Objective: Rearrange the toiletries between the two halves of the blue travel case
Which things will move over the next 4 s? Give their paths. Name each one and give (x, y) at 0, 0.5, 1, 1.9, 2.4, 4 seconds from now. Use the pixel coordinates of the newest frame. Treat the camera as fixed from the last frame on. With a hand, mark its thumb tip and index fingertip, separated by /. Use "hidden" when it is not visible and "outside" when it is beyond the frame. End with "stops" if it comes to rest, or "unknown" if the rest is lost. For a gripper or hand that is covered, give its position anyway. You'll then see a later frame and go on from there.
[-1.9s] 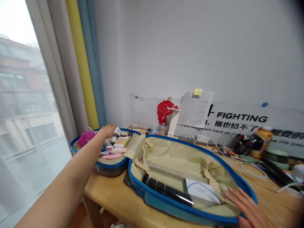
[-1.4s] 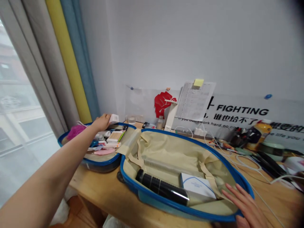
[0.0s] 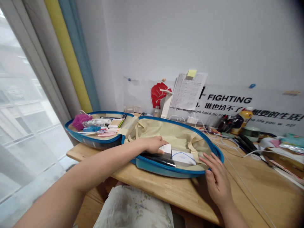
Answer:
left hand: (164, 155)/(168, 143) (161, 155)/(164, 146) (162, 153)/(162, 144) (152, 152)/(158, 144) (153, 150)/(158, 142) (156, 152)/(158, 145)

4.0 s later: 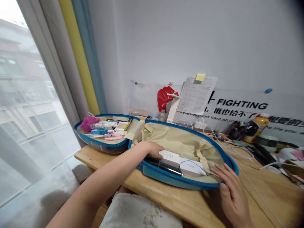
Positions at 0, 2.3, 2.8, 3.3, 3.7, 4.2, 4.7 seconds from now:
long white carton: (169, 158) (163, 153) stops
small clear bottle with white cap: (105, 125) (160, 145) stops
slim white bottle: hidden hidden hidden hidden hidden (139, 114) (162, 138)
left hand: (163, 159)/(165, 151) (153, 145)/(157, 142) (140, 129)/(144, 127) (112, 126)/(113, 121) (112, 126)/(112, 123) (133, 120)/(135, 113) (157, 140)/(160, 136)

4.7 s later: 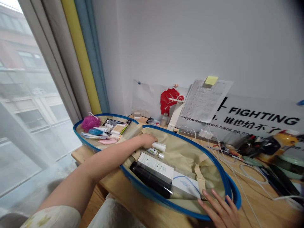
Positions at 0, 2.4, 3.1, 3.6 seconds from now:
pack of cotton swabs: (117, 129) (116, 132) (179, 160) (189, 189)
left hand: (152, 147)/(157, 143) (124, 127)/(116, 121) (176, 171)/(181, 147) (186, 208)/(194, 178)

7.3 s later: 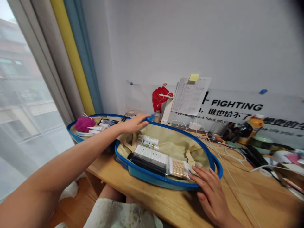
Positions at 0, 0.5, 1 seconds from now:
blue bottle with pointed cap: (149, 118) (182, 155) (180, 155)
left hand: (147, 122)/(149, 115) (183, 155)/(179, 151) (179, 155)/(179, 153)

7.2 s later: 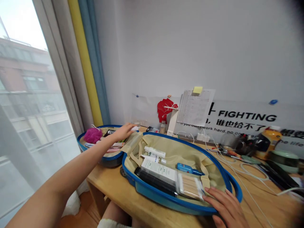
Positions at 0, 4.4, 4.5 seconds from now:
small white bottle: (134, 129) (153, 155) (154, 155)
left hand: (133, 131)/(136, 127) (154, 151)/(157, 149) (154, 152)/(156, 149)
right hand: (212, 215)/(203, 198) outside/(233, 201) (211, 207)/(203, 187)

